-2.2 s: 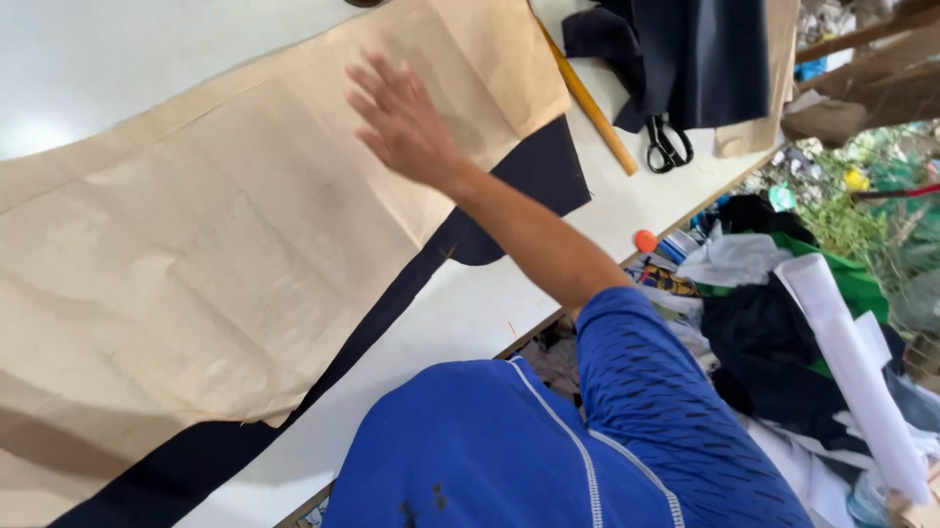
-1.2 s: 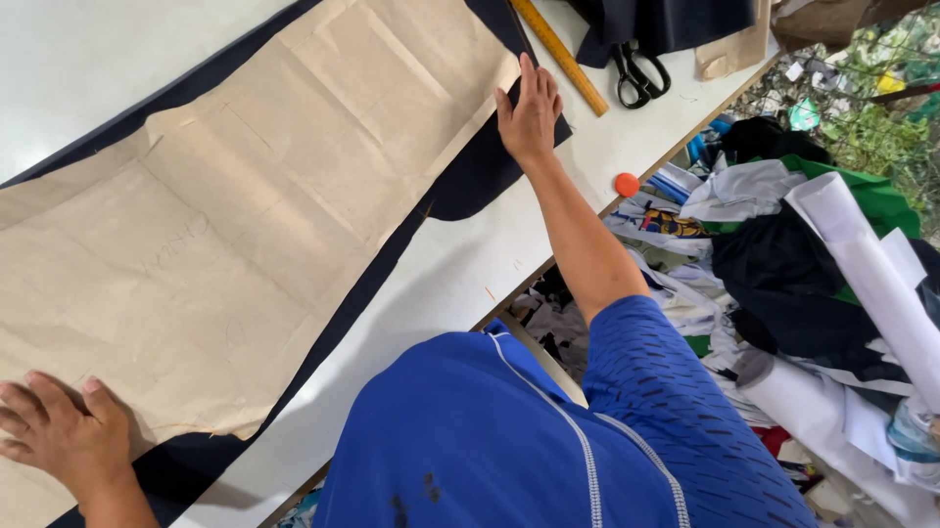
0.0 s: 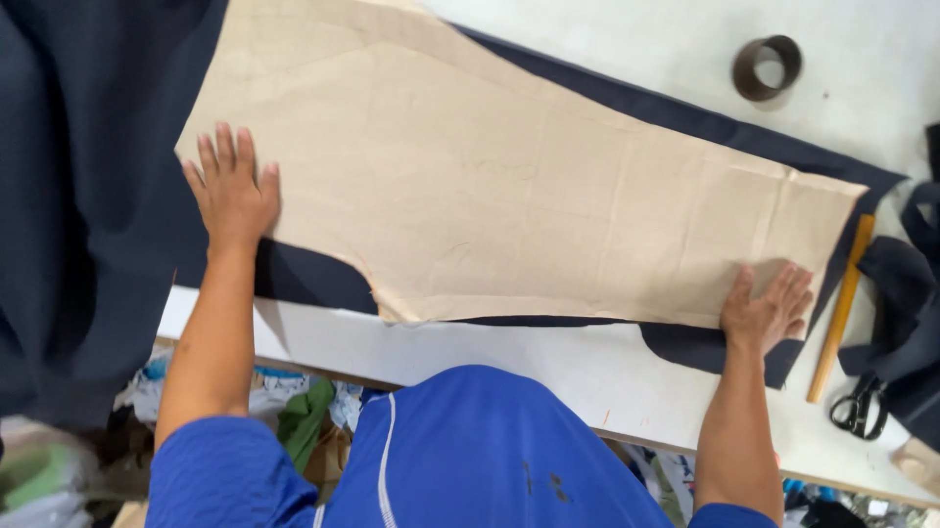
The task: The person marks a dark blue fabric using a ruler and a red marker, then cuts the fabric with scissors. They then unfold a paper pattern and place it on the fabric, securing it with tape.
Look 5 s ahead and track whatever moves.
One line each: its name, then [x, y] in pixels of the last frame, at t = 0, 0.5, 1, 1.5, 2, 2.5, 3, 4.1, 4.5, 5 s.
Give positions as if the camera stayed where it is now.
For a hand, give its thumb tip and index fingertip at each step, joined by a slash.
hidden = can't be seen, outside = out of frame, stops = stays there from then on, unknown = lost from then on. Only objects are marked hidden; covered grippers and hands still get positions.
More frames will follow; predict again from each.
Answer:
beige paper trouser pattern: [477, 183] [471, 179] [424, 161] [412, 160] [410, 165] [429, 170] [436, 187] [458, 173] [487, 181] [492, 200]
yellow wooden ruler: [842, 308] [842, 308] [842, 308] [842, 308] [842, 308] [842, 308] [842, 308] [809, 342] [839, 313] [839, 331]
left hand: [273, 166]/[243, 127] [227, 164]/[189, 136] [143, 152]/[135, 155] [115, 144]/[113, 141] [290, 166]/[265, 125] [298, 189]/[275, 147] [300, 207]/[278, 164] [349, 191]/[334, 164] [408, 232]/[393, 193] [395, 234]/[380, 193]
right hand: [751, 267]/[795, 264] [756, 261]/[803, 262] [723, 257]/[767, 249] [709, 233]/[753, 225] [722, 221]/[769, 214] [730, 250]/[773, 240] [731, 266]/[773, 256] [779, 405]/[824, 418] [826, 373]/[868, 370] [717, 272]/[753, 255]

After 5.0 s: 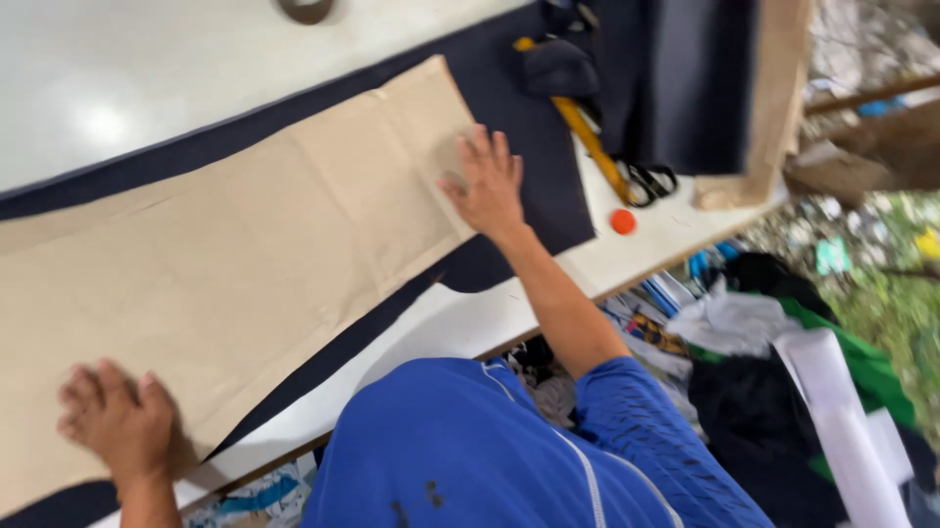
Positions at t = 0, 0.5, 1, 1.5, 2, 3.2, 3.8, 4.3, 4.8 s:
beige paper trouser pattern: [169, 301] [160, 295] [162, 273] [168, 279] [163, 287] [190, 286] [174, 283] [97, 337] [146, 303]
large dark blue fabric: [294, 389] [294, 389] outside outside outside hidden outside outside outside
left hand: [147, 381]/[98, 362] [144, 361]/[109, 341] outside outside outside unknown
right hand: [442, 181]/[464, 140] [470, 153]/[490, 108] [232, 270]/[263, 218] [216, 276]/[256, 224] [213, 279]/[255, 225] [207, 288]/[239, 252] [203, 289]/[239, 254] [180, 300]/[221, 254] [182, 309]/[222, 261]

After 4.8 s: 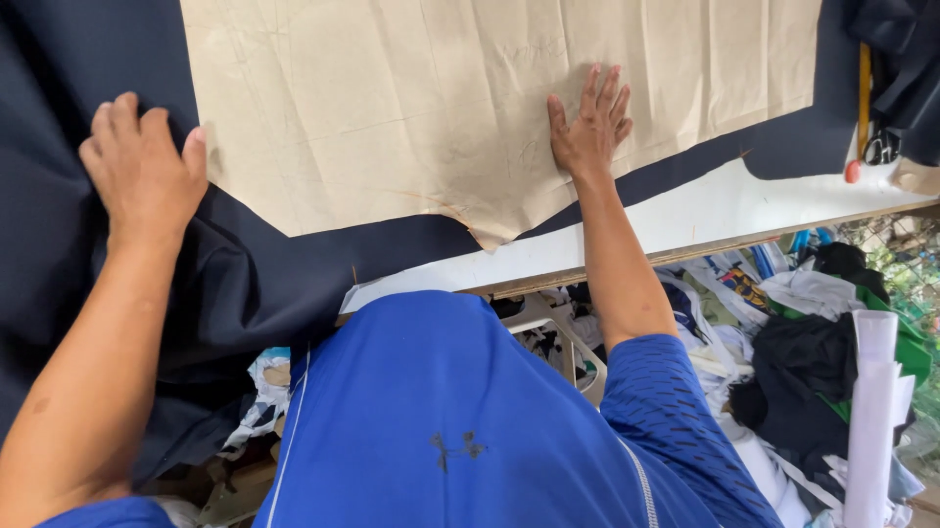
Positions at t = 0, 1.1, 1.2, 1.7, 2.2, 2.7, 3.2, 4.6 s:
beige paper trouser pattern: [492, 81] [458, 73] [457, 71] [455, 80] [497, 91] [502, 88] [516, 77] [506, 76]
large dark blue fabric: [235, 257] [320, 283] [329, 271] [318, 273] [157, 230] [219, 261] [202, 251] [152, 149]
left hand: [201, 136]/[161, 123] [325, 113]/[298, 62] [322, 118]/[296, 62] [309, 121]/[280, 62] [317, 100]/[284, 47] [244, 346]/[203, 307] [285, 325]/[254, 290] outside
right hand: [552, 96]/[599, 64] [616, 93]/[655, 69] [633, 98]/[670, 80] [646, 126]/[688, 108] [677, 109]/[716, 96] [678, 100]/[719, 88] [682, 98]/[722, 87] [600, 52]/[649, 22]

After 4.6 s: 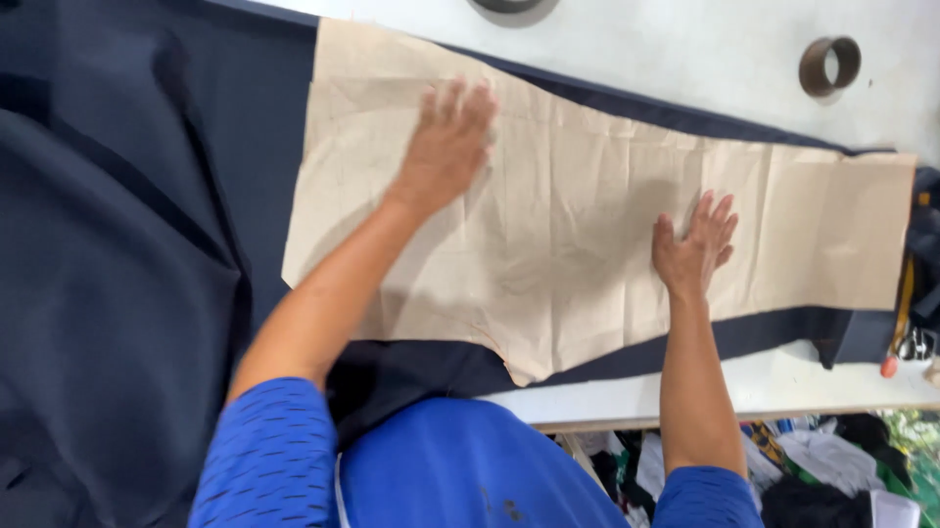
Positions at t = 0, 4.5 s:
beige paper trouser pattern: [573, 220] [531, 224]
large dark blue fabric: [242, 235] [351, 358]
left hand: [477, 136]/[481, 93] [398, 90]/[391, 65]
right hand: [663, 216]/[713, 197] [714, 244]/[748, 238]

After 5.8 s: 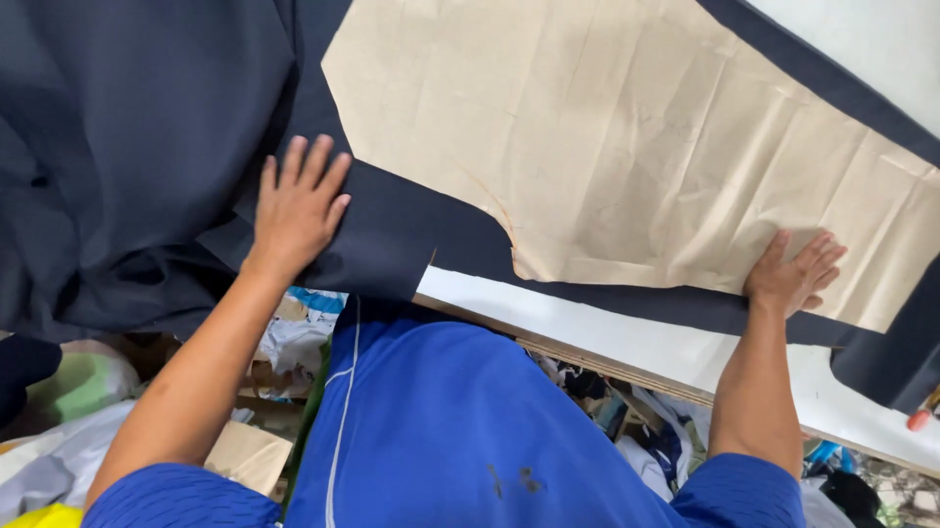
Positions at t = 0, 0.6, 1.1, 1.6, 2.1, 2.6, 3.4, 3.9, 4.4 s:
beige paper trouser pattern: [602, 139] [607, 144] [615, 130] [573, 116] [594, 130] [601, 153] [627, 146] [592, 146] [556, 147]
large dark blue fabric: [286, 117] [292, 132] [379, 234] stops
left hand: [350, 201]/[343, 158] [397, 158]/[396, 116] [423, 108]/[416, 57] [393, 127]/[384, 77] [395, 114]/[377, 69] [523, 24]/outside outside unknown
right hand: [791, 231]/[835, 237] [789, 234]/[834, 240] [789, 238]/[833, 243] [766, 239]/[813, 238] [818, 239]/[856, 248] [849, 151]/[900, 154] [867, 144]/[915, 146] [707, 223]/[766, 219] [511, 261]/[567, 232]

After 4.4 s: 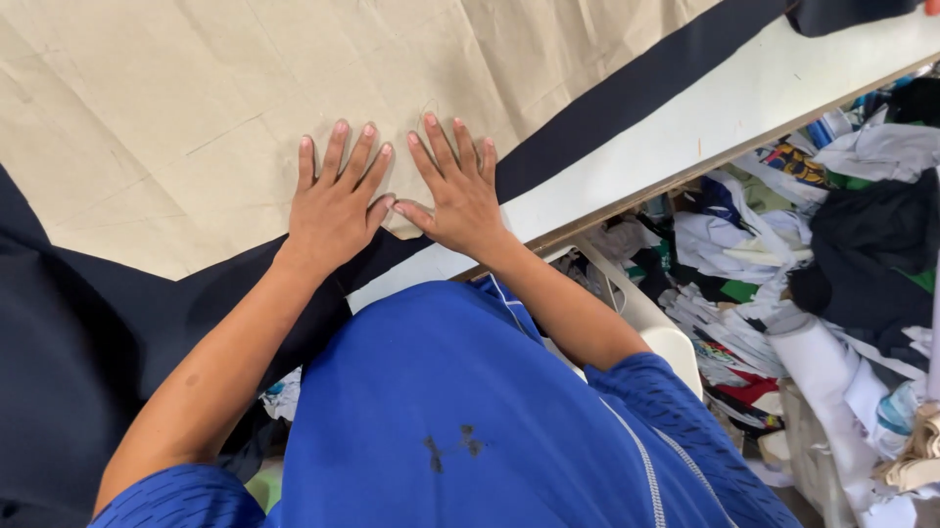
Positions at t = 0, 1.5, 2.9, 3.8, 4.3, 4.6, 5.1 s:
beige paper trouser pattern: [308, 73] outside outside outside outside [386, 46] [406, 56]
large dark blue fabric: [132, 315] [132, 315] [743, 24] [694, 52] [280, 304] stops
left hand: [394, 197]/[392, 146] [531, 46]/outside [565, 9]/outside [567, 10]/outside [573, 9]/outside [544, 20]/outside [393, 138]/[350, 99]
right hand: [392, 207]/[409, 137] outside outside outside outside outside outside

